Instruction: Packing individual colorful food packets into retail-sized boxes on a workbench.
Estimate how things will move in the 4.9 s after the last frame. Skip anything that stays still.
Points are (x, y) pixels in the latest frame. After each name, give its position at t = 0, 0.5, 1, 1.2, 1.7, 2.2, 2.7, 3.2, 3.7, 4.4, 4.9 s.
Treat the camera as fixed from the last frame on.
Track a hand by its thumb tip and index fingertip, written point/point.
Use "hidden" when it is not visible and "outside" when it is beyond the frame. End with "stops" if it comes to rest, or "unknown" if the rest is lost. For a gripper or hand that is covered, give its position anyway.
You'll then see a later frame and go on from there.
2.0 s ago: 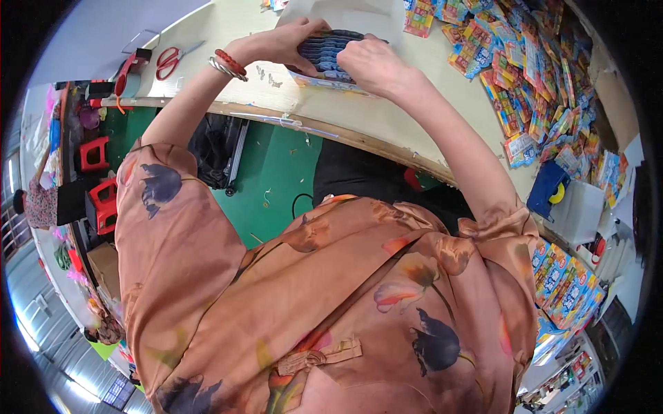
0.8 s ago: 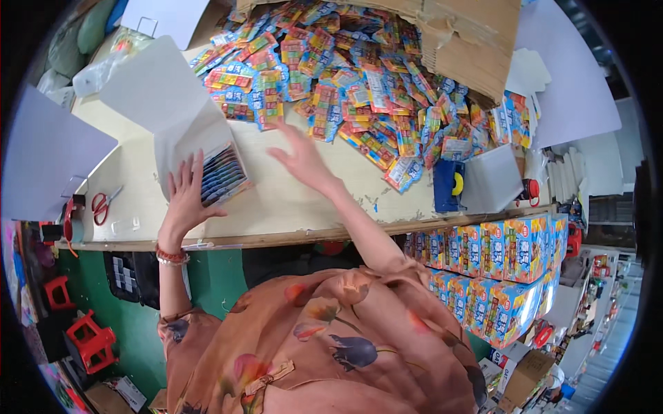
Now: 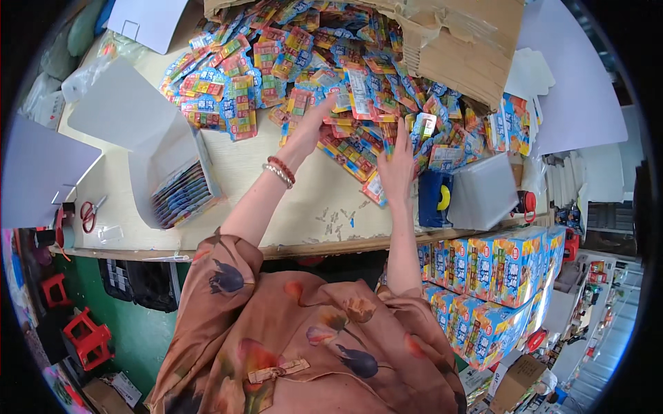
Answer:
stack of colorful food packets: (337, 95) (336, 99) (285, 141) (280, 146) (290, 154) (287, 155) (277, 152) (279, 152) (276, 152) (268, 151) (274, 160)
left hand: (328, 93)/(336, 102) (349, 106)/(332, 95) (279, 154)/(272, 143) (278, 163)/(267, 148) (272, 157)/(271, 151) (281, 164)/(268, 153) (284, 168)/(267, 153) (292, 181)/(270, 150) (291, 185)/(281, 158) (292, 182)/(277, 155) (280, 179)/(262, 156)
right hand: (384, 152)/(402, 118) (382, 148)/(388, 121) (339, 155)/(354, 134) (311, 148)/(321, 109) (326, 152)/(340, 139) (318, 162)/(332, 163) (327, 171)/(287, 148) (334, 155)/(306, 152) (301, 118)/(293, 96) (283, 175)/(269, 131) (340, 150)/(337, 126)

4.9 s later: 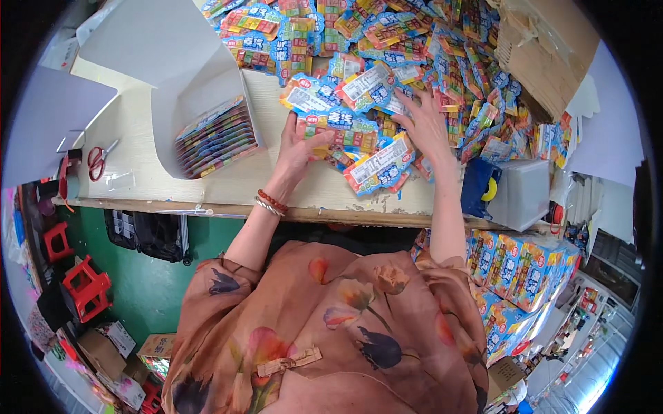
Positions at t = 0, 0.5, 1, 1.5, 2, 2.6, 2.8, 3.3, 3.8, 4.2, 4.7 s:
stack of colorful food packets: (329, 114) (314, 101) (316, 105) (319, 106) (310, 108) (339, 123) (343, 134) (339, 153) (339, 159) (345, 170) (343, 164)
colorful food packet: (379, 166) (379, 166) (371, 190) (398, 164) (395, 162) hidden hidden hidden hidden hidden hidden
left hand: (334, 135)/(314, 107) (319, 120)/(293, 93) (319, 122)/(290, 94) (320, 124)/(294, 98) (318, 131)/(286, 98) (337, 150)/(316, 115) (336, 162)/(317, 114) (337, 181)/(330, 141) (341, 180)/(342, 154) (339, 185)/(342, 162) (338, 177)/(328, 138)
right hand: (397, 117)/(399, 92) (372, 151)/(393, 104) (375, 205)/(384, 170) (403, 161)/(414, 150) (396, 145)/(436, 117) (368, 148)/(377, 104) (358, 159)/(365, 124) (353, 180)/(358, 138) (361, 139)/(366, 132) (382, 103)/(381, 92) (330, 140)/(327, 140)

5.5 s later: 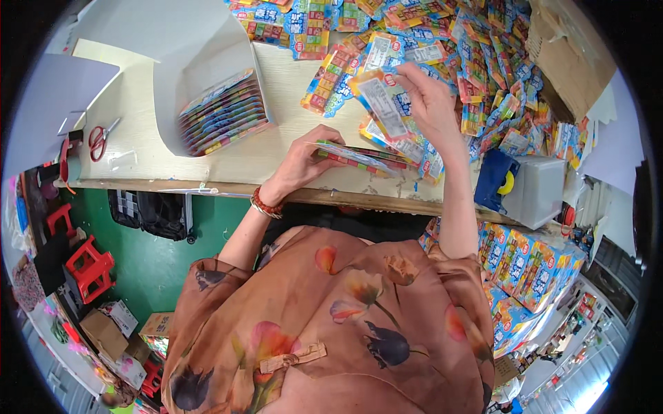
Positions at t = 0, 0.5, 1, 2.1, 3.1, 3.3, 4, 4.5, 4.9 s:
stack of colorful food packets: (357, 158) (354, 157) (354, 153) (356, 154) (344, 166) (351, 172) (356, 155) (351, 175) (344, 175)
colorful food packet: (383, 103) (370, 112) (354, 107) hidden hidden hidden hidden hidden hidden
colorful food packet: hidden hidden hidden (423, 144) (363, 124) (362, 129) (364, 131) hidden hidden
colorful food packet: hidden hidden hidden hidden hidden hidden hidden (391, 144) (377, 144)
left hand: (342, 165)/(343, 144) (334, 164)/(330, 131) (337, 164)/(332, 131) (345, 169)/(348, 127) (325, 179)/(327, 136) (335, 179)/(334, 135) (334, 174)/(322, 124) (330, 187)/(336, 156) (323, 186)/(329, 157)
right hand: (404, 81)/(396, 71) (364, 80)/(354, 70) (395, 114)/(391, 118) (454, 143)/(444, 137) (384, 123)/(387, 100) (384, 127)/(390, 93) (395, 132)/(392, 119) (402, 155)/(411, 129) (381, 162)/(375, 116)

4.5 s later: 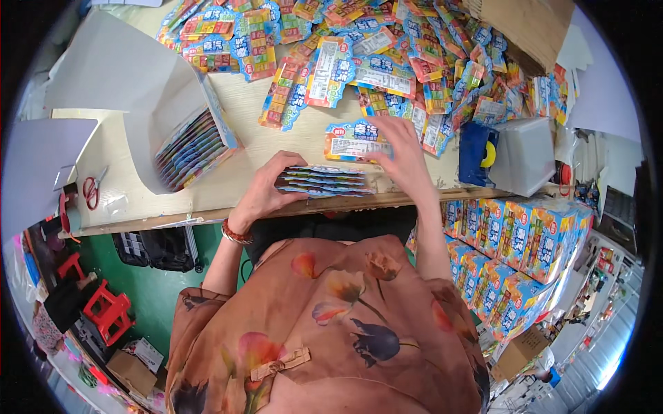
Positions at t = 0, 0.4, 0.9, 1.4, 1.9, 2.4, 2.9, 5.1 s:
stack of colorful food packets: (323, 181) (316, 183) (329, 177) (333, 177) (324, 176) (326, 174) (327, 171) (328, 165)
colorful food packet: (355, 142) (344, 145) (410, 146) (423, 130) (336, 156) hidden hidden hidden
colorful food packet: (330, 71) (330, 71) (330, 71) (330, 71) (330, 71) (314, 82) (384, 102) hidden
left hand: (306, 196)/(304, 165) (299, 197)/(297, 168) (310, 190)/(311, 159) (315, 189)/(313, 159) (311, 191)/(276, 124) (310, 191)/(309, 150) (309, 188)/(309, 146) (316, 192)/(305, 133)
right hand: (369, 150)/(372, 122) (353, 162)/(334, 118) (427, 162)/(401, 134) (409, 160)/(420, 133) (354, 167)/(343, 150) (330, 84)/(346, 71) (385, 88)/(380, 56) (395, 125)/(395, 105)

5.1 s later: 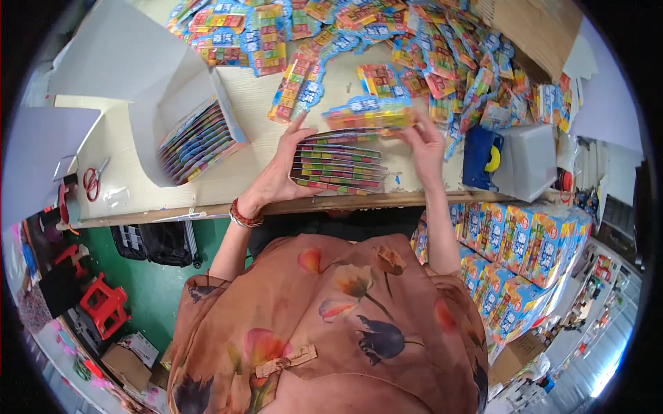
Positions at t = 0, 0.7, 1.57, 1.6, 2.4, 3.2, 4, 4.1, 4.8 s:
stack of colorful food packets: (337, 162) (338, 157) (334, 152) (334, 151) (333, 154) (159, 112) (176, 89) stops
left hand: (323, 190)/(316, 130) (329, 191)/(291, 109) (318, 183)/(294, 110) (318, 184)/(294, 109) (317, 182)/(309, 122) (167, 154)/(127, 117) (178, 119)/(156, 83) unknown
right hand: (404, 126)/(405, 106) (410, 168)/(393, 125) (374, 144)/(376, 123) (374, 143)/(377, 123) (378, 148)/(378, 126) (284, 97)/(278, 74) (215, 106)/(219, 108) (216, 108)/(219, 108) (222, 103)/(219, 105)

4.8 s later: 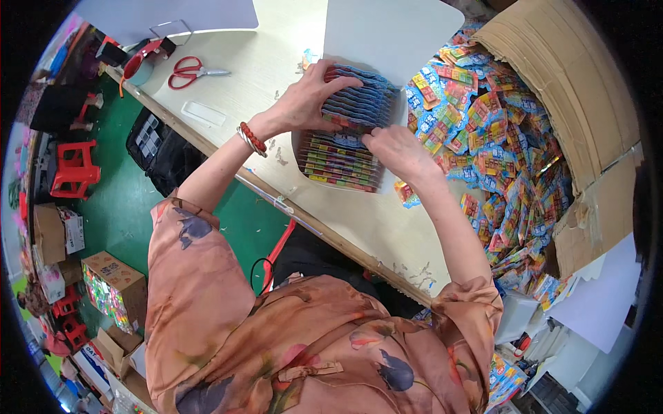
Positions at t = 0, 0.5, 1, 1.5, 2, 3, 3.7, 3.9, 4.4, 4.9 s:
white cardboard display box with lid: (346, 132) (346, 132) (346, 132) (346, 132) (346, 132) (354, 165) (361, 173) (366, 172) (361, 169) (362, 159)
stack of colorful food packets: (356, 100) (358, 101) (359, 100) (351, 105) (347, 116) (371, 144) (381, 148) stops
left hand: (340, 122)/(361, 83) (341, 122)/(361, 84) (339, 125)/(362, 82) (338, 126)/(348, 69) (321, 114)/(342, 78) (311, 137)/(334, 107) (301, 166)/(325, 133) (337, 194)/(336, 153) (320, 209)/(318, 156) (367, 235)/(382, 201)
right hand: (379, 146)/(372, 143) (373, 144)/(372, 143) (380, 142)/(374, 139) (361, 109)/(359, 73) (341, 123)/(345, 90) (391, 188)/(422, 162) (366, 122)/(367, 121) (367, 121)/(367, 117) (358, 108)/(358, 105) (404, 193)/(406, 187)

